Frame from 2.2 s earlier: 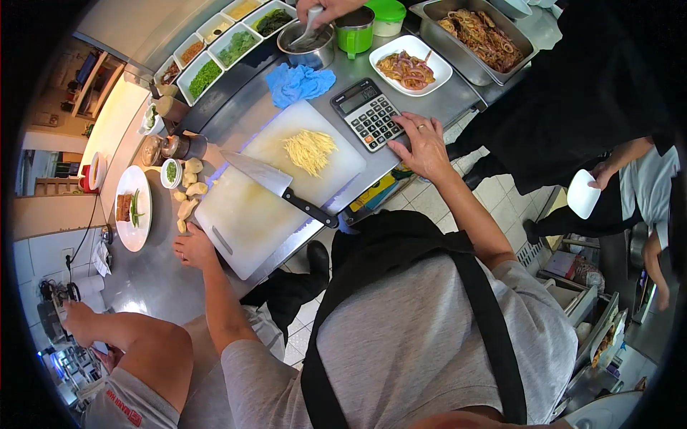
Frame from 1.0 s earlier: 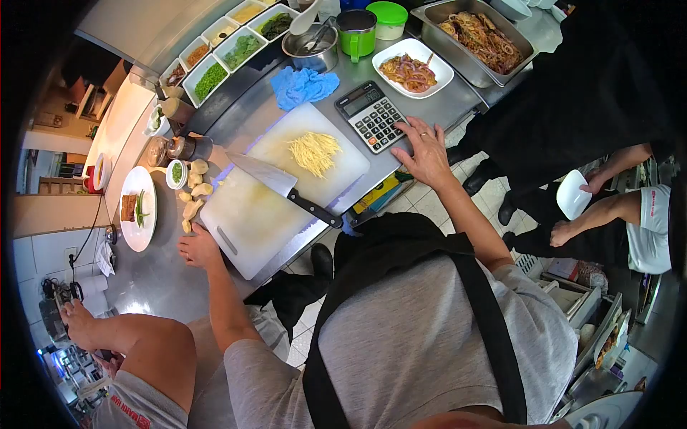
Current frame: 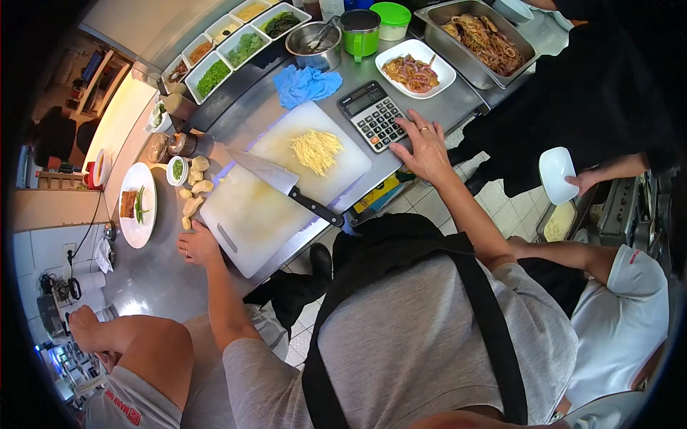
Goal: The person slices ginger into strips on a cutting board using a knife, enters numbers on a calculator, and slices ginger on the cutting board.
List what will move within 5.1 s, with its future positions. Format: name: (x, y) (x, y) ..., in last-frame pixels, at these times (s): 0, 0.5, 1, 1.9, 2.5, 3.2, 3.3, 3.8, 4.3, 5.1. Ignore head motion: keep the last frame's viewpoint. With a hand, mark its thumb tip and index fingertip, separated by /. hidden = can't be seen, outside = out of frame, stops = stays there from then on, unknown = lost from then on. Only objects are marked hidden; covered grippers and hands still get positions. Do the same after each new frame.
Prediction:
right hand: (393, 147)/(400, 120) (384, 148)/(388, 126) (385, 136)/(392, 112) (401, 159)/(405, 133) (401, 157)/(406, 136) (375, 158)/(375, 133) (375, 151)/(378, 124) (376, 144)/(387, 110) (380, 164)/(379, 140) (399, 144)/(405, 119)

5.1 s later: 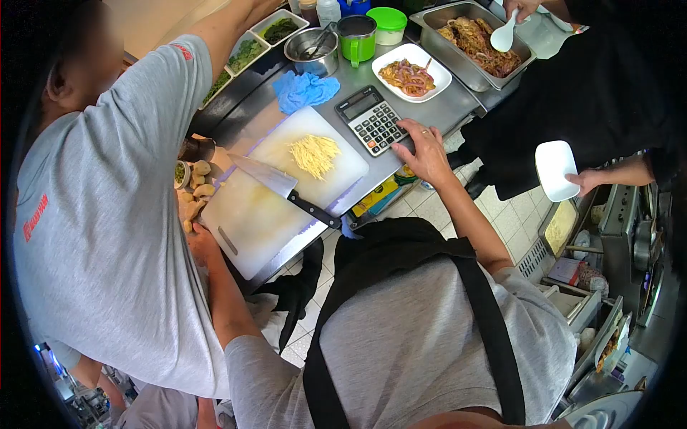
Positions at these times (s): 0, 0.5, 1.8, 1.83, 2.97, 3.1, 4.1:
right hand: (395, 148)/(401, 123) (396, 145)/(402, 121) (381, 158)/(385, 134) (382, 158)/(384, 134) (374, 154)/(376, 131) (381, 161)/(383, 140) (387, 140)/(395, 117)

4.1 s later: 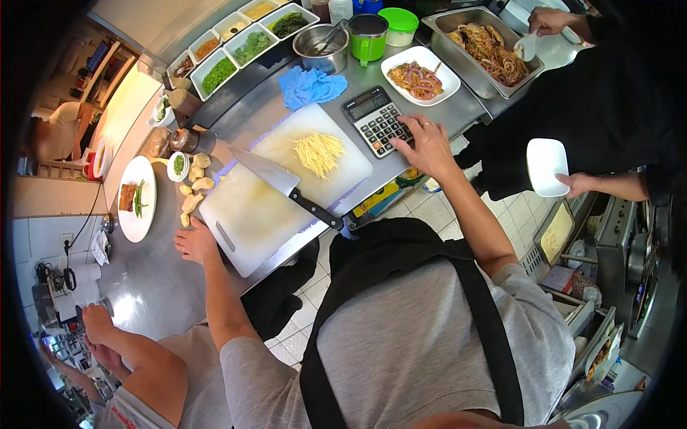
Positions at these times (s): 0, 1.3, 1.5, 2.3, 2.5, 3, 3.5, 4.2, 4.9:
desk calculator: (377, 121) (377, 121) (377, 121) (377, 121) (377, 121) (377, 121) (377, 121) (421, 161) hidden
right hand: (393, 143)/(402, 119) (395, 163)/(402, 139) (402, 160)/(410, 136) (415, 162)/(415, 151) (417, 162)/(414, 151) (416, 161)/(414, 151) (380, 161)/(378, 147) (430, 191)/(432, 153) (393, 175)/(397, 163)

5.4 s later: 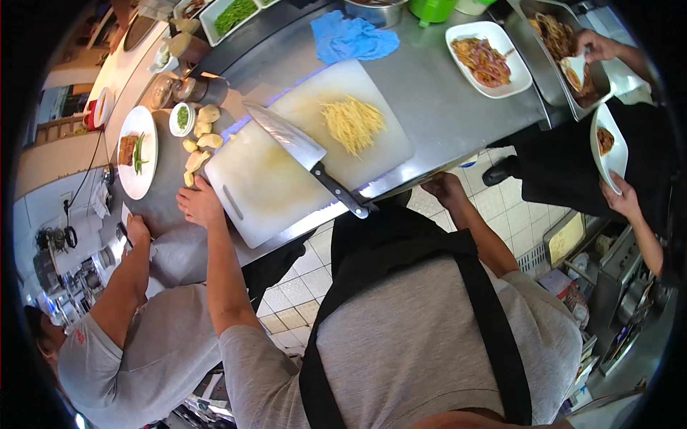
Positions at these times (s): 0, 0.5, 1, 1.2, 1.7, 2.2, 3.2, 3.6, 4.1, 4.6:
black-handled chef's knife: (308, 159) (308, 159) (308, 159) (300, 148) (308, 135) (304, 128) stops
dark sauce squeeze bottle: hidden hidden (182, 31) (182, 31) (182, 31) (182, 31) (112, 108) (141, 125) (138, 131) (139, 132)
round white plate with pork, rice and green beans: (137, 152) (137, 152) (137, 152) (137, 152) (137, 152) (137, 152) (148, 132) (129, 97) stops
left hand: (197, 176)/(179, 190) (199, 176)/(182, 189) (202, 183)/(191, 178) (210, 182)/(194, 179) (231, 176)/(206, 168) (195, 192)/(182, 189) (147, 171)/(153, 169) (150, 184)/(155, 183) (148, 186)/(160, 188) (150, 181)/(151, 181)
right hand: (435, 170)/(426, 169) (425, 127)/(420, 125) (373, 196)/(373, 189) (322, 190)/(310, 163) (320, 184)/(309, 158) (197, 24)/(193, 13) (109, 126)/(115, 107) (145, 138)/(145, 118) (140, 133)/(142, 128) (144, 138)/(146, 128)

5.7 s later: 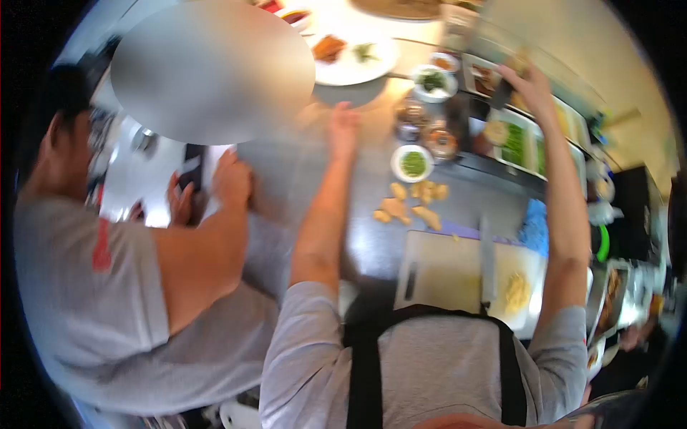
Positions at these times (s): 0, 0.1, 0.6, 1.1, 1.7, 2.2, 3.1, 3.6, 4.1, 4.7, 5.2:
black-handled chef's knife: (487, 273) (487, 273) (487, 273) (487, 273) (484, 286) (485, 308) (485, 306) (480, 300) (483, 310) (476, 303) (474, 305)
dark sauce squeeze bottle: (506, 86) (496, 95) (475, 113) (485, 105) stops
peeled ginger piece: (441, 191) (441, 191) (441, 191) (441, 191) (441, 191) (441, 191) (441, 191) (443, 193) (480, 297) (476, 298) (475, 300)
left hand: (349, 113)/(347, 105) (355, 121)/(355, 115) (355, 122)/(355, 118) (355, 122)/(355, 118) (365, 185)/(366, 179) (409, 220)/(411, 213) (415, 229)/(413, 215) (443, 205)/(453, 189) (479, 308)/(495, 303) (476, 312)/(490, 300) (477, 313)/(488, 301)
right hand: (497, 66)/(503, 65) (492, 77)/(496, 74) (482, 113)/(479, 94) (517, 288)/(522, 274) (477, 328)/(491, 308) (477, 342)/(483, 328) (475, 340)/(486, 329) (471, 339)/(483, 328) (479, 355)/(488, 344) (475, 353)/(481, 348) (479, 360)/(486, 357)

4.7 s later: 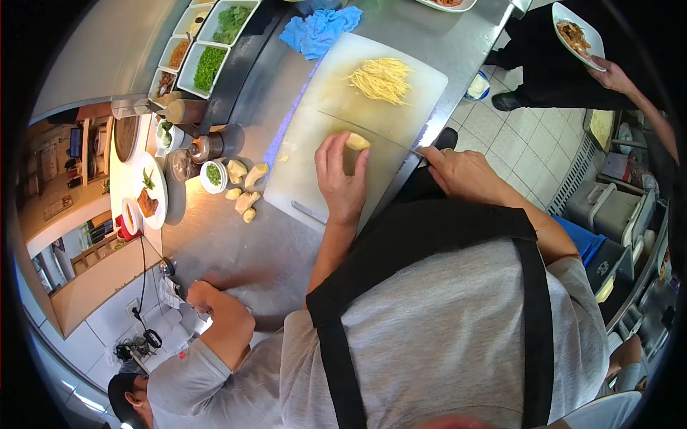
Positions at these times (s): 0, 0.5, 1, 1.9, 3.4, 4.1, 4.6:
black-handled chef's knife: (378, 135) (372, 141) (368, 140) stops
right hand: (431, 170)/(431, 156) (438, 172)/(441, 160) (437, 169)/(437, 157) (436, 167)/(442, 156) (422, 158)/(428, 147) (421, 160)/(422, 150) (431, 162)/(436, 149)

